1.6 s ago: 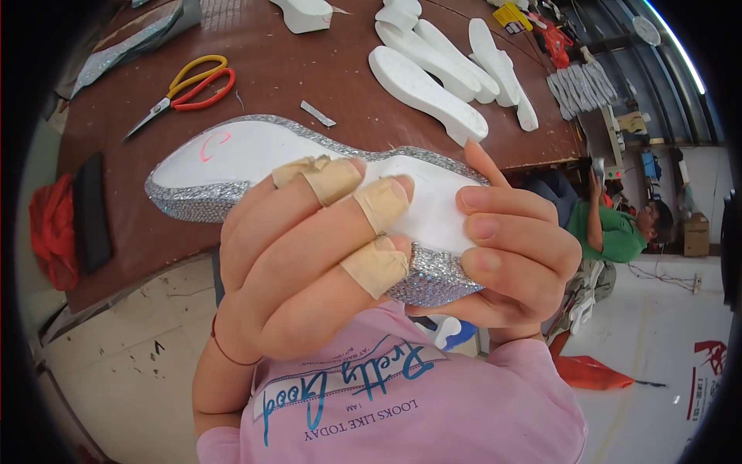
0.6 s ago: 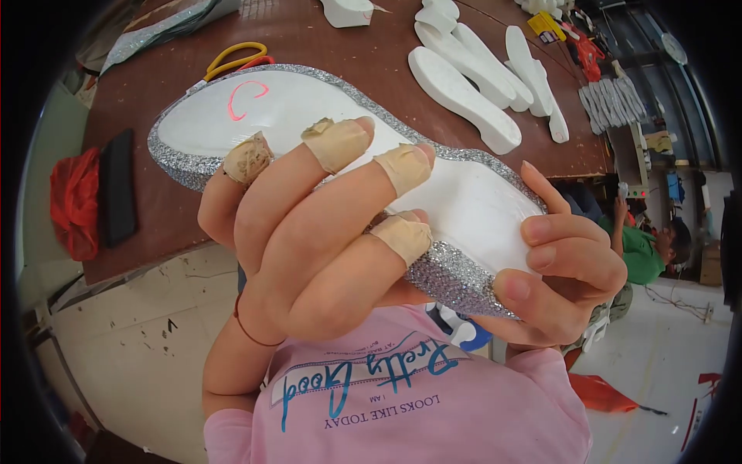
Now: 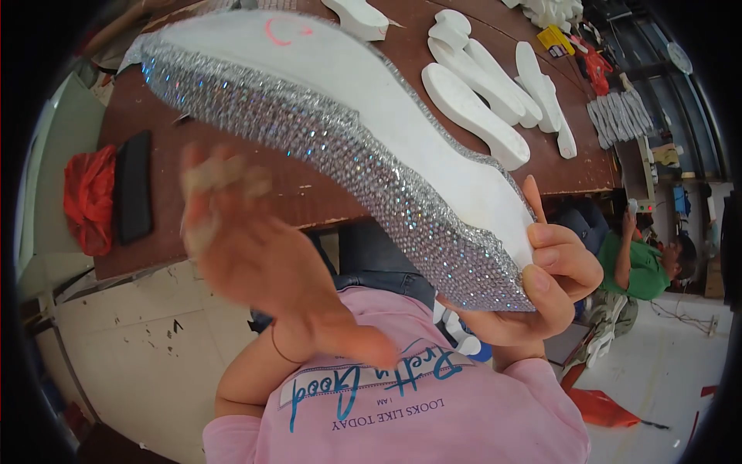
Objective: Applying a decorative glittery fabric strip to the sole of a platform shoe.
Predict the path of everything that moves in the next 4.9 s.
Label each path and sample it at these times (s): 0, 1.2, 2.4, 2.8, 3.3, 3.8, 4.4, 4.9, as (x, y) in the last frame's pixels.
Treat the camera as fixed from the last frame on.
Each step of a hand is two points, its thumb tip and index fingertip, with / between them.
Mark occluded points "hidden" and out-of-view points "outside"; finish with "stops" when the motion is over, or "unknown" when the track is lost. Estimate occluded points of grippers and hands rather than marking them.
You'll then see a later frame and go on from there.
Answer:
glitter-trimmed platform sole: (354, 145) (208, 175) (347, 82) (360, 81) (369, 104) (380, 100) (425, 114) (473, 101)
left hand: (383, 356)/(204, 166) (242, 211)/(216, 130) (277, 192)/(293, 129) (309, 200)/(297, 129) (323, 177)/(310, 151) (344, 221)/(344, 148) (405, 281)/(370, 140) (427, 254)/(400, 116)
right hand: (448, 279)/(512, 278) (336, 259)/(333, 242) (400, 188)/(388, 135) (393, 218)/(400, 135) (425, 198)/(386, 165) (452, 184)/(379, 158) (477, 177)/(386, 157) (457, 185)/(397, 166)

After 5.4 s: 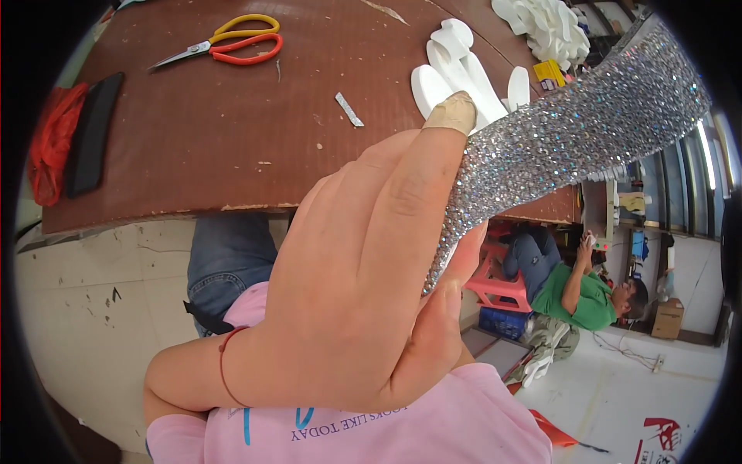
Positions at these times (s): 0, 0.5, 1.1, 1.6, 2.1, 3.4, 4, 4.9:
glitter-trimmed platform sole: (533, 151) (528, 143) (526, 167) (525, 175) (505, 154) outside (526, 26) outside
left hand: (436, 263)/(474, 137) (387, 271)/(424, 139) (388, 295)/(444, 173) (382, 271)/(436, 181) (394, 271)/(446, 152) (359, 32)/outside (399, 66)/(418, 29) outside
right hand: (439, 194)/(374, 150) (451, 223)/(391, 135) (421, 279)/(378, 147) (430, 280)/(395, 153) (414, 251)/(383, 151) (494, 50)/(471, 27) (589, 27)/(583, 18) (540, 84)/(534, 65)

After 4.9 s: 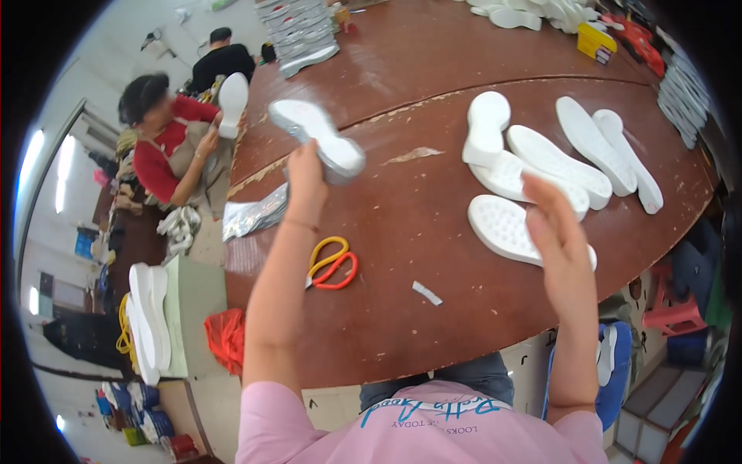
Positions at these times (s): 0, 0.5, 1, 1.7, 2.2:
glitter-trimmed platform sole: (318, 137) (330, 112) stops
plain white platform sole: (486, 128) (486, 128) (484, 95) (396, 313) (382, 324)
left hand: (311, 143)/(320, 144) (351, 122)/(360, 124) (331, 281)/(337, 257) (352, 327)/(354, 304) (342, 334)/(337, 309)
right hand: (534, 217)/(527, 180) (540, 200)/(543, 185) (482, 152)/(502, 116) (446, 357)/(412, 322) (291, 188)/(286, 179)

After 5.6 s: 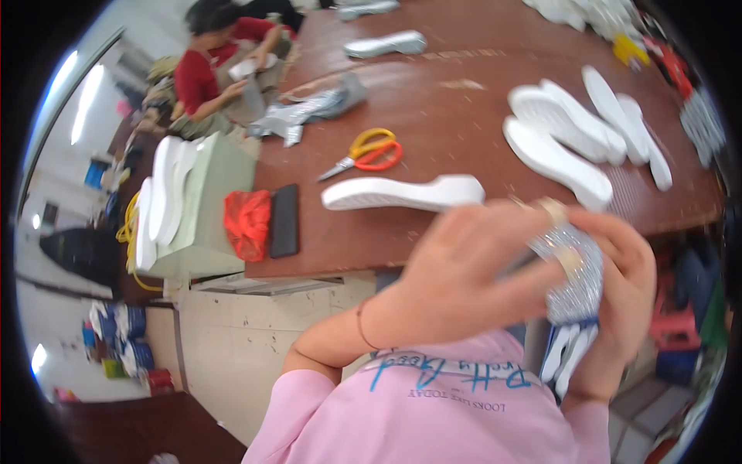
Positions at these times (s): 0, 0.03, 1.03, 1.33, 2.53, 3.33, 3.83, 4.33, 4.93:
plain white platform sole: (402, 194) (402, 194) (430, 202) (413, 200) (425, 229) stops
silver glitter fabric strip: (573, 273) (582, 268) (528, 268) (612, 284) (495, 273) (440, 239) (433, 234) (434, 234) (429, 238)
left hand: (522, 280)/(543, 245) (520, 278)/(538, 248) (445, 241)/(456, 197) (400, 208)/(414, 184) (460, 302)/(452, 271) (439, 263)/(433, 257) (435, 256)/(430, 253) (429, 251)/(425, 246) (424, 256)/(422, 243)
right hand: (610, 268)/(597, 228) (589, 255)/(575, 221) (550, 284)/(549, 262) (619, 292)/(618, 278) (532, 278)/(524, 273) (469, 243)/(466, 238) (464, 234)/(460, 227) (455, 232)/(450, 225) (454, 236)/(450, 227)

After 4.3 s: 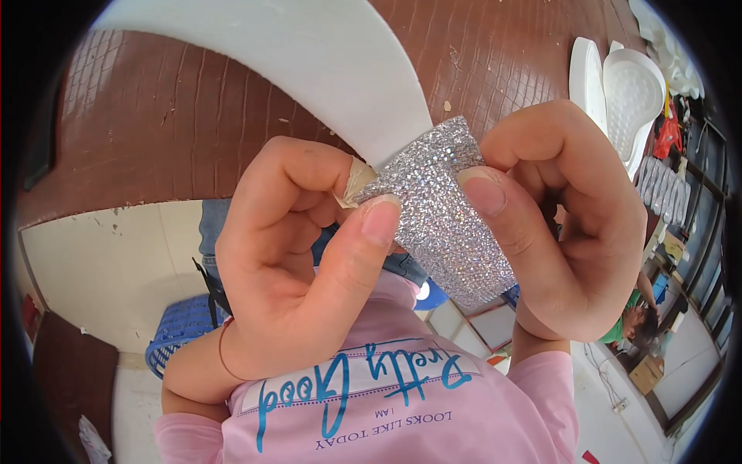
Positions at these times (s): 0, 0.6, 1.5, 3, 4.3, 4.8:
plain white platform sole: (336, 75) (336, 75) (328, 90) (364, 90) (323, 111) (316, 96)
silver glitter fabric strip: (446, 215) (426, 221) (425, 215) (446, 211) (428, 230) (407, 226)
left hand: (377, 225)/(358, 185) (354, 231)/(350, 173) (356, 220)/(353, 146) (360, 243)/(352, 151) (385, 249)/(374, 249) (359, 237)/(347, 229)
right hand: (477, 188)/(483, 169) (465, 192)/(473, 169) (452, 182)/(451, 148) (469, 169)/(450, 134) (442, 194)/(450, 162) (438, 179)/(434, 138)

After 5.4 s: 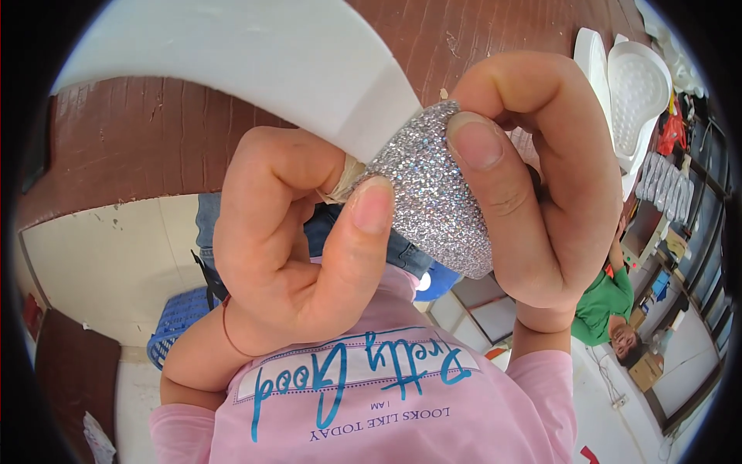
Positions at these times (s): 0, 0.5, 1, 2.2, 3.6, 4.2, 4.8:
plain white platform sole: (325, 75) (334, 52) (306, 91) (318, 96) (446, 196) (484, 154) (476, 182)
silver glitter fabric strip: (431, 191) (455, 160) (428, 192) (433, 185) (535, 175) (578, 190) (584, 208)
left hand: (358, 205)/(344, 176) (377, 196)/(363, 103) (358, 223)/(341, 126) (400, 234)/(370, 125) (401, 225)/(480, 163) (423, 211)/(480, 187) (428, 188)/(484, 177)
right hand: (465, 140)/(450, 99) (474, 94)/(453, 80) (445, 130)/(424, 118) (453, 123)/(443, 112) (578, 215)/(600, 182) (586, 208)/(631, 192) (570, 245)/(629, 206)

